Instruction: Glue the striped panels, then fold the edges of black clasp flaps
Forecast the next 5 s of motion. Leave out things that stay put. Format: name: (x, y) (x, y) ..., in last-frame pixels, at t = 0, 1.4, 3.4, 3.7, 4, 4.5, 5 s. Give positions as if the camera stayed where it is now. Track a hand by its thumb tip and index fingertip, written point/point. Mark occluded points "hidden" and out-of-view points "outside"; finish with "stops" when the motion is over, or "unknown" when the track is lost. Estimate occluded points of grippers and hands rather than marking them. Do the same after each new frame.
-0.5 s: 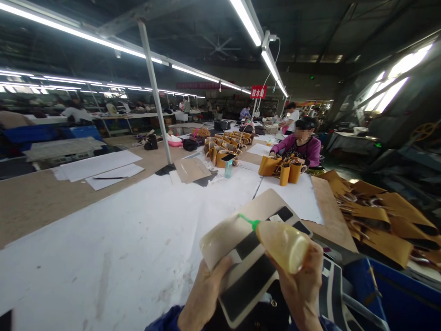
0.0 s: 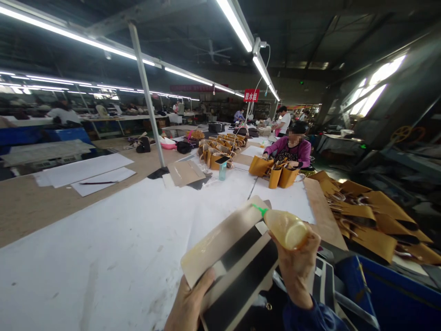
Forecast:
glue bottle with green nozzle: (286, 229) (295, 227) hidden (342, 272) (378, 302) (417, 322) (324, 237)
beige panel with black stripes: (233, 267) hidden hidden (8, 312) stops
beige panel with black stripes: (251, 296) (251, 296) (251, 296) (251, 296) (258, 306) (256, 289) (245, 223)
right hand: (269, 229)/(297, 230) (280, 231)/(305, 231) unknown

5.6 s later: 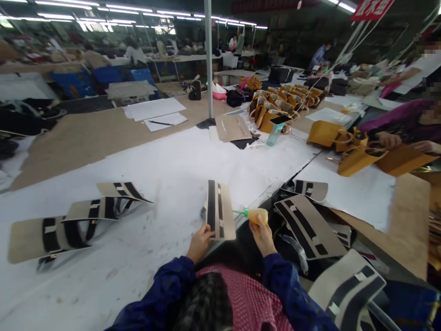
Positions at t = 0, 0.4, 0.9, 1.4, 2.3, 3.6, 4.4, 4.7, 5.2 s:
glue bottle with green nozzle: (257, 216) (260, 216) (262, 218) (249, 210) (275, 200) (283, 248) (270, 211) (268, 208) (275, 217)
beige panel with black stripes: (220, 210) (219, 210) (218, 220) (204, 242) (227, 217) (265, 227) (230, 226) (235, 219) (257, 222)
left hand: (216, 236)/(215, 234) (219, 206)/(219, 202) (225, 187)/(223, 185) (190, 225)/(191, 229) (220, 211)/(225, 204) (260, 225)/(266, 210) (221, 220)/(222, 218) (221, 217)/(225, 210) (231, 213)/(238, 206)
right hand: (258, 214)/(257, 215) (261, 215)/(260, 216) (263, 216)/(262, 217) (251, 209)/(250, 209) (279, 199)/(276, 194) (270, 253)/(305, 232) (269, 212)/(274, 209) (264, 210)/(276, 205) (262, 221)/(285, 214)

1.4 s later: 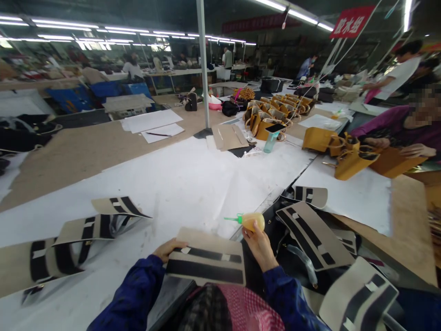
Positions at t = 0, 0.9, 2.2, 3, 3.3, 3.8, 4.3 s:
glue bottle with green nozzle: (252, 222) (280, 214) (296, 269) (274, 224) (273, 221) (281, 233) (308, 221)
beige panel with black stripes: (207, 257) (230, 231) (274, 247) (233, 239) (239, 234) (263, 238) (250, 240)
left hand: (191, 240)/(193, 244) (223, 225)/(227, 217) (268, 244)/(273, 226) (224, 234)/(224, 232) (224, 232)/(228, 224) (236, 229)/(242, 221) (228, 230)/(232, 219)
right hand: (254, 221)/(253, 221) (284, 212)/(279, 206) (283, 276)/(316, 251) (274, 225)/(278, 221) (269, 224)/(280, 217) (269, 238)/(291, 229) (287, 224)/(317, 222)

